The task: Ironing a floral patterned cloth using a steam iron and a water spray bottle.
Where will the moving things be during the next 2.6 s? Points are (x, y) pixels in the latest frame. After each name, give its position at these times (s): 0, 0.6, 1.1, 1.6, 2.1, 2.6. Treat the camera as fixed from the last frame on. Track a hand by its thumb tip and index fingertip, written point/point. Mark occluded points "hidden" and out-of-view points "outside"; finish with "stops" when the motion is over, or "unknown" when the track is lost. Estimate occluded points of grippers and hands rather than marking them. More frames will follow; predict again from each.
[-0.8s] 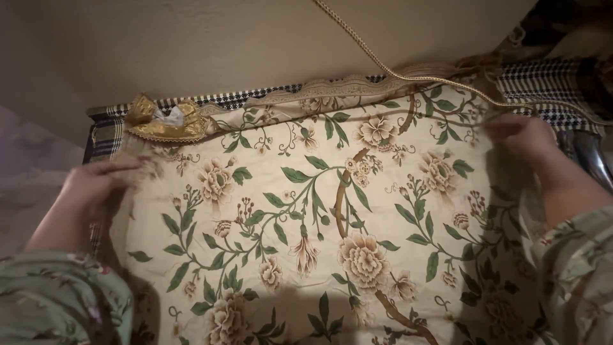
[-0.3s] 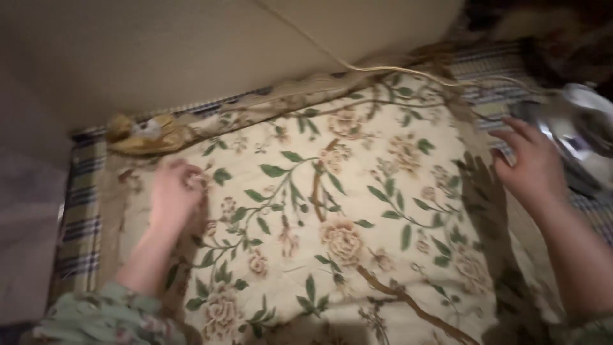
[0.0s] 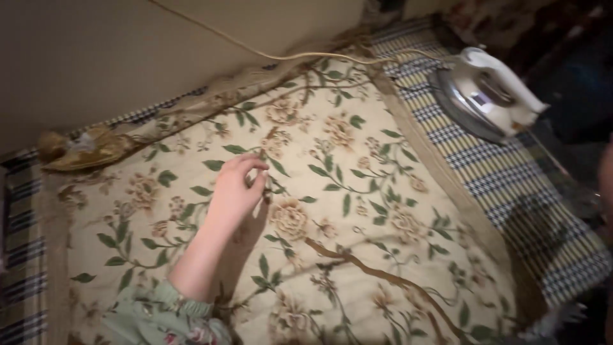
clear spray bottle with black nozzle: hidden (592, 202) (595, 197) (472, 257) outside outside
left hand: (261, 176)/(262, 169) (371, 241)/(351, 212) (370, 241)/(350, 212) (276, 304)/(250, 284) outside outside

